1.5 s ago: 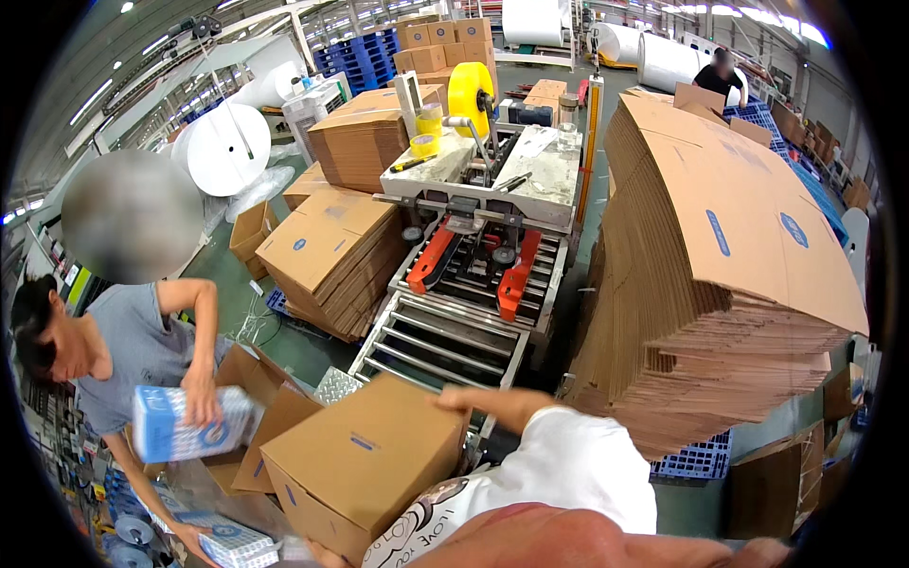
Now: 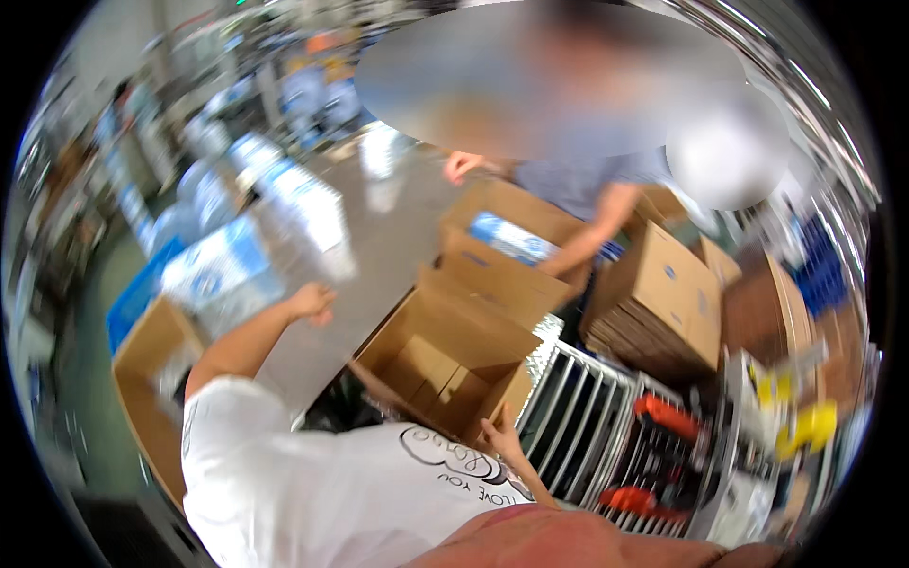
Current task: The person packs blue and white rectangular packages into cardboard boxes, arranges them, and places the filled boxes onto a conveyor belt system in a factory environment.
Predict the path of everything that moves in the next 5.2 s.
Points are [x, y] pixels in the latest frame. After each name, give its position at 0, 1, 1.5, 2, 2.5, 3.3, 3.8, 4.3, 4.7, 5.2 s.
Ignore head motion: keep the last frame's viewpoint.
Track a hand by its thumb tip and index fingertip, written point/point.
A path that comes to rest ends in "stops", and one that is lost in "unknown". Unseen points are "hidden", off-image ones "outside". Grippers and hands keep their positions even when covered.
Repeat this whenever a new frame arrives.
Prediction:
blue and white tissue pack: [305, 202] [290, 284] [295, 291] [318, 296] [438, 410] hidden hidden [409, 402] stops
blue and white tissue pack: [257, 159] [257, 159] [289, 214] [310, 226] [449, 352] [440, 384] stops
small clear plastic hooks: hidden hidden hidden hidden hidden hidden [259, 314] [340, 306] [418, 390] hidden
left hand: [335, 299]/[332, 311] [296, 305]/[303, 260] [302, 309]/[304, 272] [326, 314]/[323, 273] [415, 416]/[438, 396] [280, 364]/[283, 359] [254, 346]/[253, 340] [315, 308]/[321, 302] [398, 383]/[415, 375] [229, 325]/[218, 308]
right hand: [481, 420]/[506, 401] [311, 248]/[308, 230] [349, 236]/[346, 219] [334, 235]/[328, 181] [452, 376]/[445, 324] [272, 328]/[261, 318] [262, 312]/[256, 309] [342, 301]/[337, 293] [424, 404]/[422, 397] [436, 416]/[444, 414]

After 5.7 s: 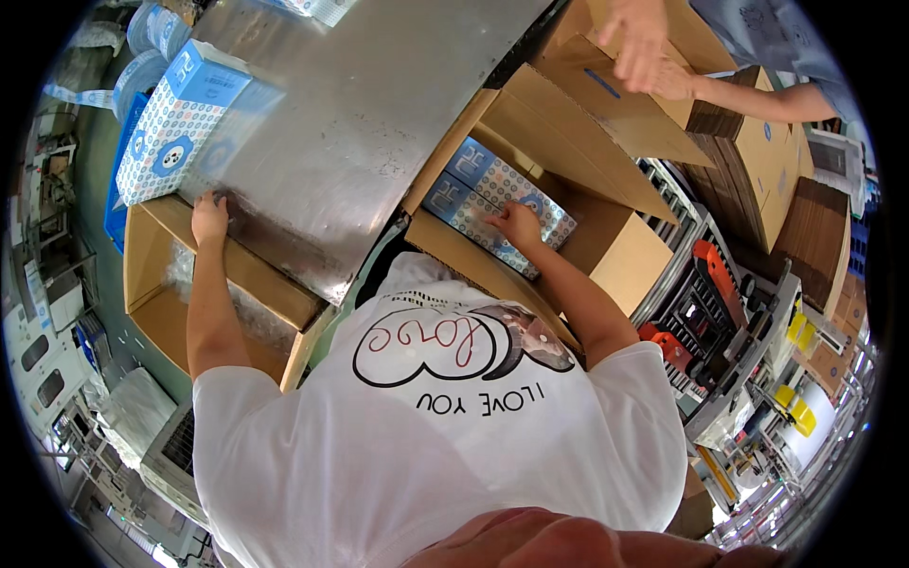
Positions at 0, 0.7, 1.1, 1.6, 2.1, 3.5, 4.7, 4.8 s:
blue and white tissue pack: hidden hidden outside outside outside [454, 96] hidden hidden
blue and white tissue pack: hidden hidden hidden outside outside outside [512, 171] [512, 171]
blue and white tissue pack: hidden hidden hidden hidden hidden hidden [323, 2] [296, 28]
small clear plastic hook: hidden hidden [188, 184] [460, 175] hidden hidden hidden hidden
left hand: [223, 199]/[213, 191] [214, 191]/[209, 194] [200, 180]/[197, 180] [448, 194]/[444, 175] [308, 60]/[296, 41] [422, 142]/[425, 53] [463, 224]/[452, 227] [412, 169]/[410, 132]
right hand: [488, 219]/[505, 222] [519, 233]/[527, 240] [520, 254]/[520, 251] [477, 169]/[467, 160] [471, 98]/[470, 95] outside [392, 30]/outside [384, 61]/outside

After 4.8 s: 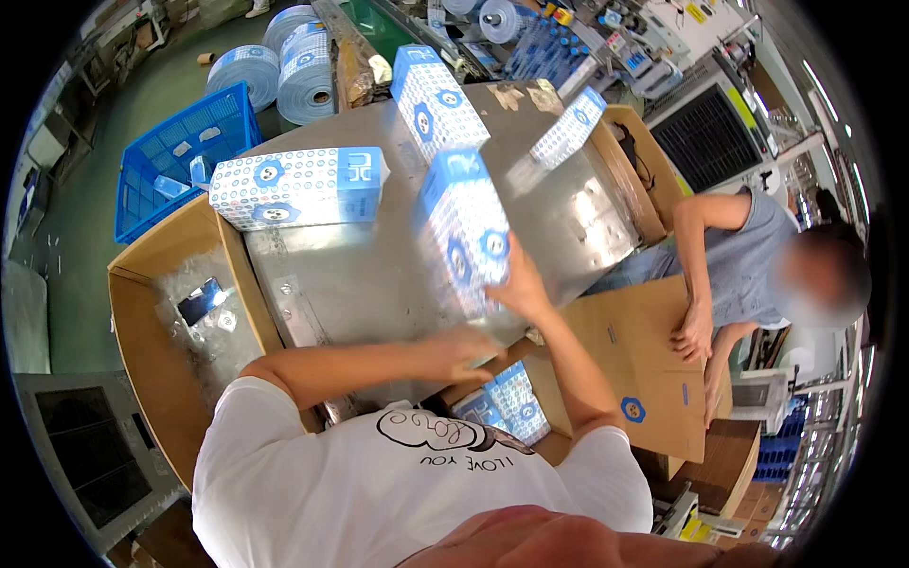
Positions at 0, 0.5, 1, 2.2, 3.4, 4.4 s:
brown cardboard box: [504, 398] [504, 398] [504, 398] [504, 398] [570, 466] [586, 488]
blue and white tissue pack: [466, 234] [383, 293] [349, 118] [508, 441] hidden hidden
blue and white tissue pack: [438, 102] [428, 106] [464, 149] [595, 416] [553, 458] hidden
left hand: [483, 383]/[494, 360] [403, 327]/[438, 271] [250, 147]/[289, 123] [495, 434]/[522, 421] [533, 468]/[549, 435] [546, 428]/[555, 399]
right hand: [488, 292]/[514, 233] [452, 143]/[472, 114] [472, 175]/[491, 145] [585, 447]/[613, 428] [525, 489]/[551, 467] [586, 476]/[598, 469]

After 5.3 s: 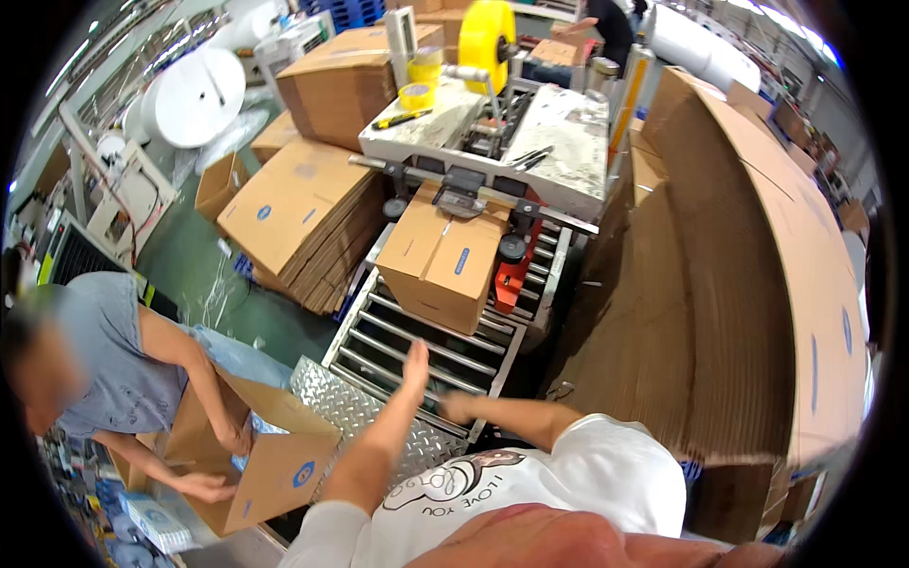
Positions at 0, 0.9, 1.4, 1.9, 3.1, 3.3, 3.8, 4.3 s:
brown cardboard box: [795, 256] [838, 327] [446, 417] [377, 477] [333, 482] [337, 488] [351, 477] [356, 470]
left hand: [421, 345]/[425, 343] [427, 478]/[429, 475] [345, 516]/[324, 513] [327, 531]/[320, 523] [354, 506]/[349, 496] [288, 527]/[276, 513] [313, 501]/[278, 505] [298, 534]/[297, 524]
right hand: [445, 409]/[438, 399] [797, 466]/[808, 478] outside/[604, 567] [403, 384]/[436, 328] [410, 503]/[374, 474] [405, 480]/[355, 459] [338, 463]/[311, 438] [420, 384]/[429, 384]

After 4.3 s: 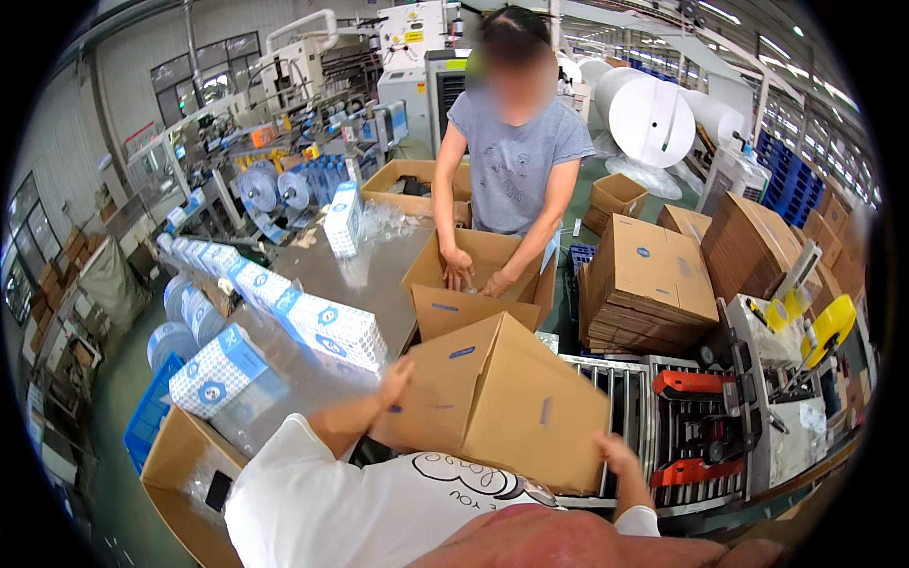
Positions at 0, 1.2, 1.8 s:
brown cardboard box: [497, 405] [453, 427] [437, 417]
left hand: [414, 360]/[419, 358] [384, 392]/[387, 367] [352, 439]/[339, 408]
right hand: [594, 435]/[590, 443] [516, 453]/[535, 432] [341, 346]/[337, 326]

